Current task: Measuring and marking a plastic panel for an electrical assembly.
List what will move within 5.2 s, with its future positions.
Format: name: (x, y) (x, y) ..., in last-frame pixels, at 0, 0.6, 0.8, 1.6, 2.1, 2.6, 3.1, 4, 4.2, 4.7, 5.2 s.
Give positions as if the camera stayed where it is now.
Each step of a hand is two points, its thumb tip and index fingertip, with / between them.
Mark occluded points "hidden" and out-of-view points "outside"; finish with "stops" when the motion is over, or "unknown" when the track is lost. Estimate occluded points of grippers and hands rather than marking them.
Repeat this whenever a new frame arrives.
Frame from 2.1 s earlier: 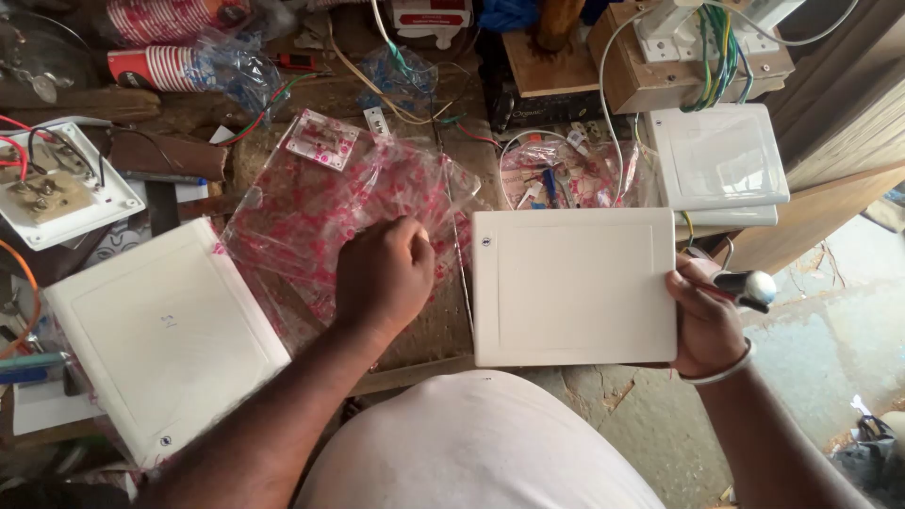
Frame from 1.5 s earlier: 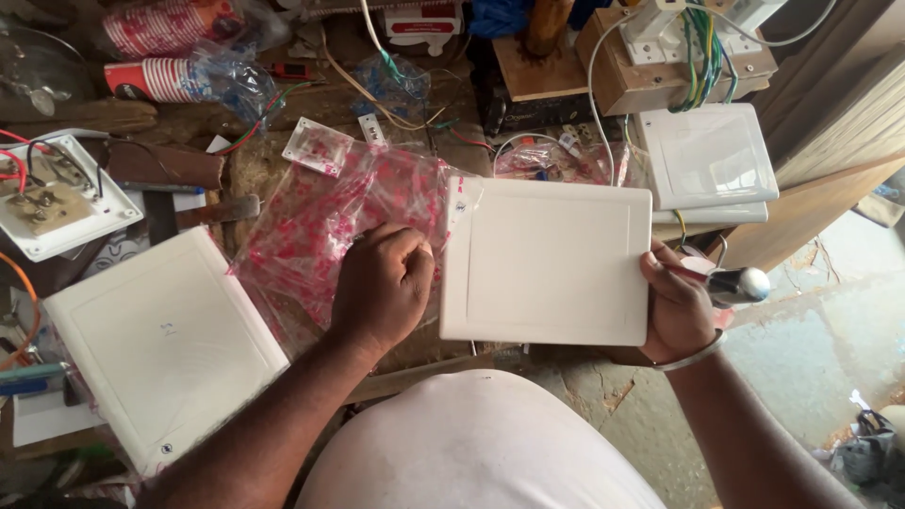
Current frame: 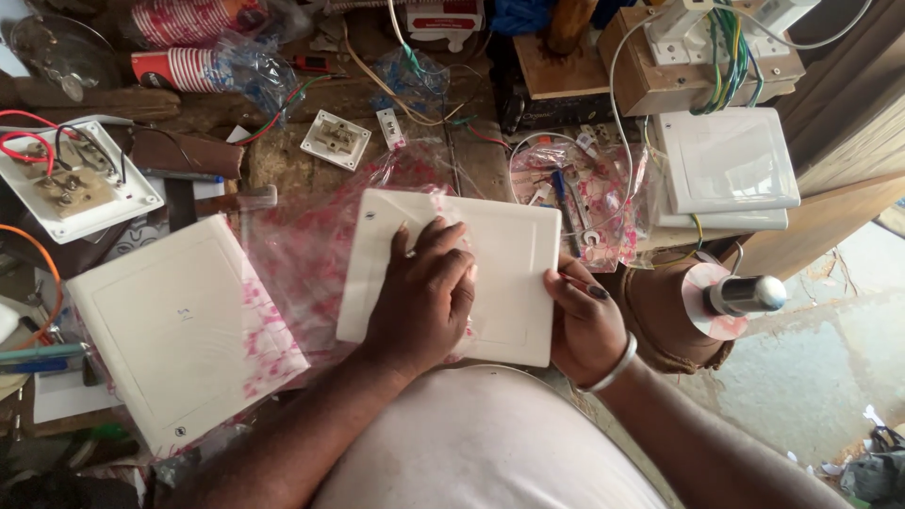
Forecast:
white plastic panel: (452, 279) (465, 276) (464, 279) (422, 280) (394, 273) (393, 275) (408, 274) (396, 256) stops
clear bag with pink printed band: (332, 290) (341, 284) (338, 285) (378, 275) (367, 277) (372, 276) (388, 280) (388, 257) stops
red pencil: (583, 286) (590, 287) (588, 295) (544, 296) (527, 287) (523, 280) (519, 275) (506, 254) stops
left hand: (467, 277)/(468, 262) (457, 263)/(454, 250) (474, 222)/(420, 197) (477, 216)/(470, 199) (491, 287)/(486, 285) (500, 300)/(499, 277) (407, 333)/(389, 278) (412, 334)/(396, 278) (434, 339)/(432, 288) (432, 348)/(429, 297) (435, 358)/(438, 307)
right hand: (552, 273)/(532, 255) (559, 268)/(545, 242) (559, 272)/(547, 247) (519, 279)/(510, 257) (502, 280)/(484, 262) (502, 240)/(476, 247) (513, 243)/(505, 238) (498, 245)/(492, 235) stops

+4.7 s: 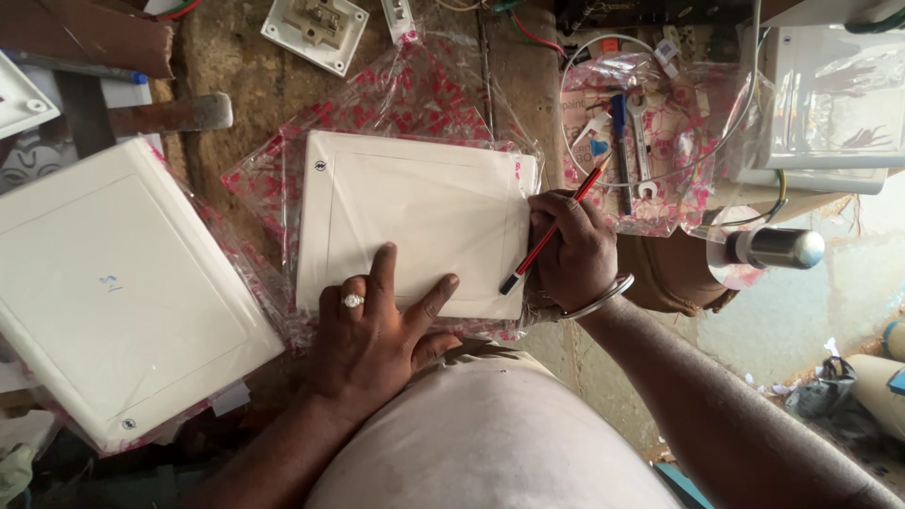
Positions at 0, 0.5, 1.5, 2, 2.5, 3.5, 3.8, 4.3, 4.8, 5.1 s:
white plastic panel: (416, 226) (416, 226) (438, 219) (479, 216) (496, 197) (490, 206) (612, 273) (328, 193) (404, 221) (389, 228)
clear bag with pink printed band: (403, 229) (403, 229) (403, 229) (425, 199) outside outside stops
pink patterned plastic bag: (389, 110) (389, 110) (389, 110) (389, 110) (389, 110) (389, 110) (475, 89) (355, 24) stops
red pencil: (553, 226) (552, 224) (565, 219) (648, 225) (628, 169) (670, 193) (786, 69) (554, 190) (522, 164) (506, 236)
left hand: (454, 340)/(453, 278) (455, 348)/(461, 288) (450, 332)/(450, 311) (274, 244)/(296, 261) outside outside (600, 288)/(557, 220) (173, 281)/(199, 208) (314, 324)/(338, 307) (244, 341)/(263, 297)
right hand: (540, 214)/(535, 202) (538, 213)/(533, 199) (532, 213)/(544, 206) (613, 213)/(632, 211) (598, 184)/(610, 192) (628, 162)/(647, 159) (711, 166)/(722, 183) (518, 181)/(513, 122) (505, 151)/(514, 112) (474, 229)/(480, 174)

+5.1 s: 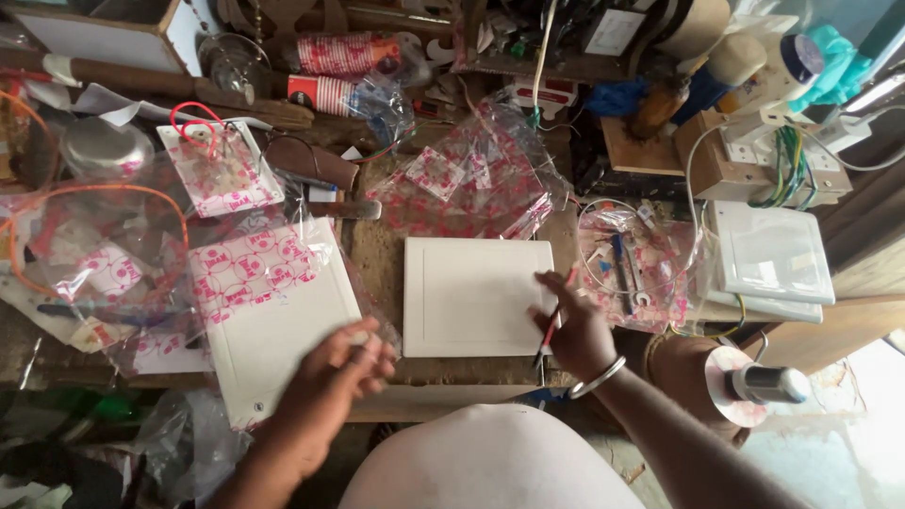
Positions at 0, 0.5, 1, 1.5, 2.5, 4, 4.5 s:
socket plate with red and black wires: (221, 167) (221, 167) (221, 167) (234, 185) (266, 122) (497, 255) (503, 247)
red pencil: (553, 322) (538, 331) (542, 340) (549, 343) (555, 326) (587, 266) (596, 257)
left hand: (375, 348)/(380, 332) (312, 277)/(328, 273) (172, 177)/(167, 169) (242, 137)/(230, 106) (217, 78)/(209, 79) (390, 248)/(393, 238) (451, 251)/(433, 213)
right hand: (530, 314)/(538, 277) (509, 347)/(518, 300) (518, 336)/(527, 306) (525, 337)/(534, 311) (527, 335)/(535, 308) (559, 252)/(576, 273) (567, 240)/(544, 236)

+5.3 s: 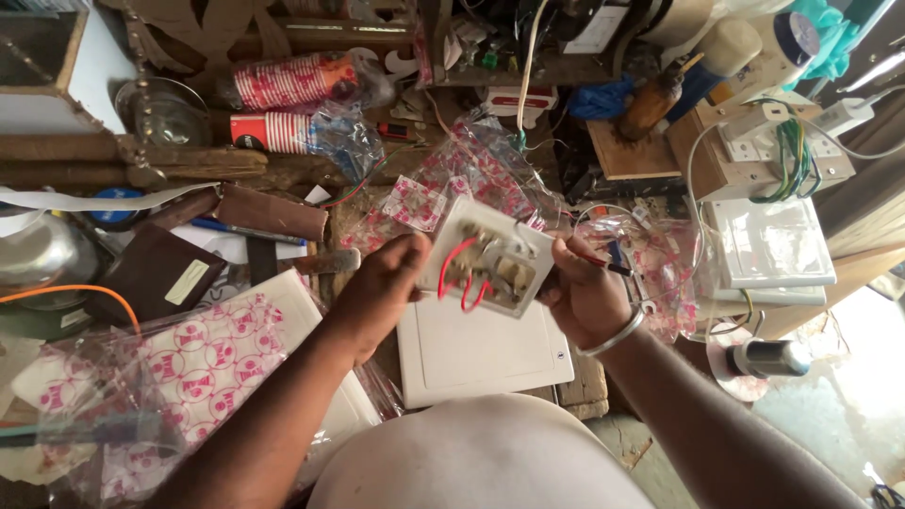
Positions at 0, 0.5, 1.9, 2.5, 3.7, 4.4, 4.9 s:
socket plate with red and black wires: (488, 257) (450, 244) (493, 260) stops
red pencil: (594, 262) (533, 297) (568, 315) (579, 311) (486, 339) stops
left hand: (432, 254)/(438, 264) (447, 275)/(445, 246) (468, 283)/(484, 250) stops
right hand: (560, 242)/(548, 249) (518, 293)/(499, 286) (554, 317)/(537, 307) (574, 301)/(550, 301) (463, 331)/(460, 316) stops

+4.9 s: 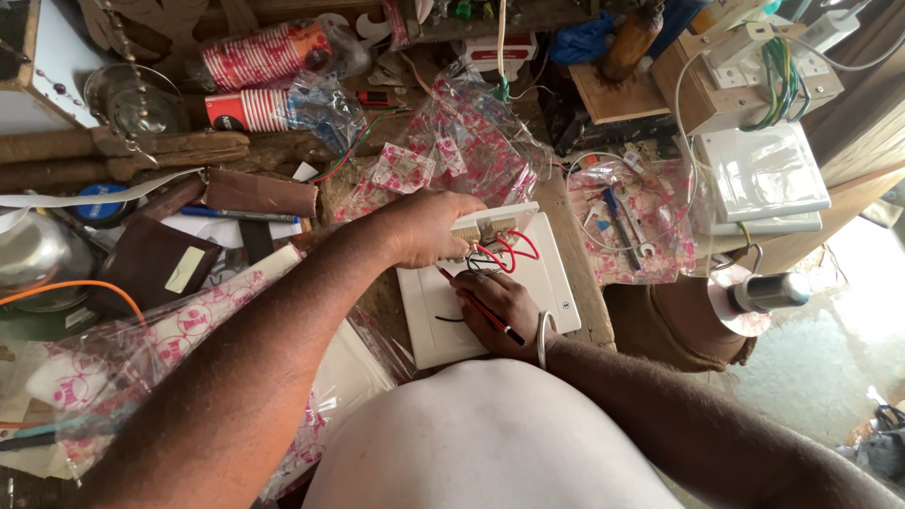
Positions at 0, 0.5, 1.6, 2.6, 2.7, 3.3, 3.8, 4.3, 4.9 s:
red pencil: (482, 307) (479, 307) (500, 311) (568, 284) stops
right hand: (464, 302)/(454, 282) (462, 303)/(454, 283) (477, 306)/(471, 297) (531, 272)/(532, 266) stops

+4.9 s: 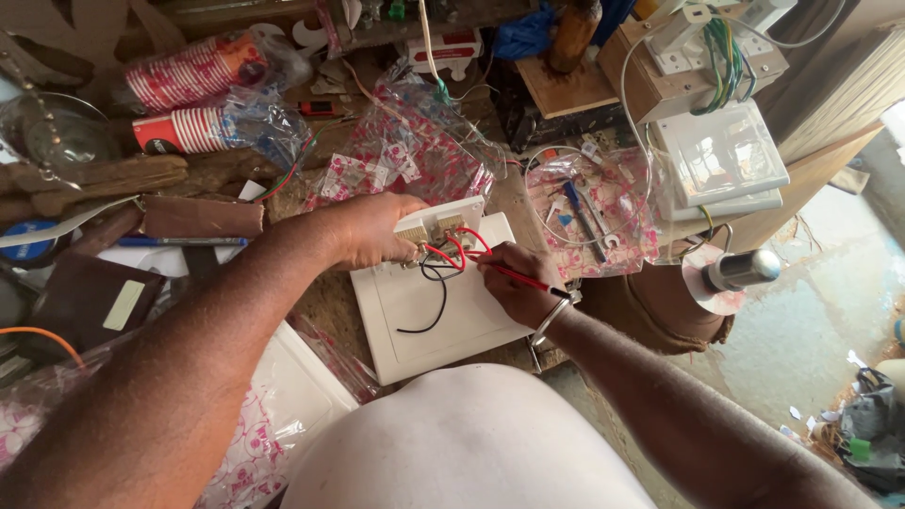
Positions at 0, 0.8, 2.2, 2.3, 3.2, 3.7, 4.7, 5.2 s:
clear bag with pink printed band: (238, 438) (238, 438) (238, 438) (142, 467) (61, 383) (82, 355) stops
socket plate with red and black wires: (438, 228) (264, 178) (259, 229) stops
white panel in plastic wrap: (276, 410) (276, 410) (276, 410) (276, 410) (276, 410) (218, 387) (235, 377) (235, 377)
red pencil: (523, 279) (532, 270) (519, 258) (518, 258) (518, 257) (518, 254) (525, 258) (515, 278)
left hand: (418, 262)/(430, 224) (261, 196)/(262, 172) outside outside (93, 485)/(98, 476) (187, 494)/(194, 446) outside/(76, 478) unknown
right hand: (487, 270)/(486, 264) (494, 265)/(491, 263) (484, 254)/(482, 252) (485, 253)/(482, 252) (484, 253)/(480, 250) (486, 250)/(480, 249) (492, 247)/(483, 241) (490, 286)/(481, 248)

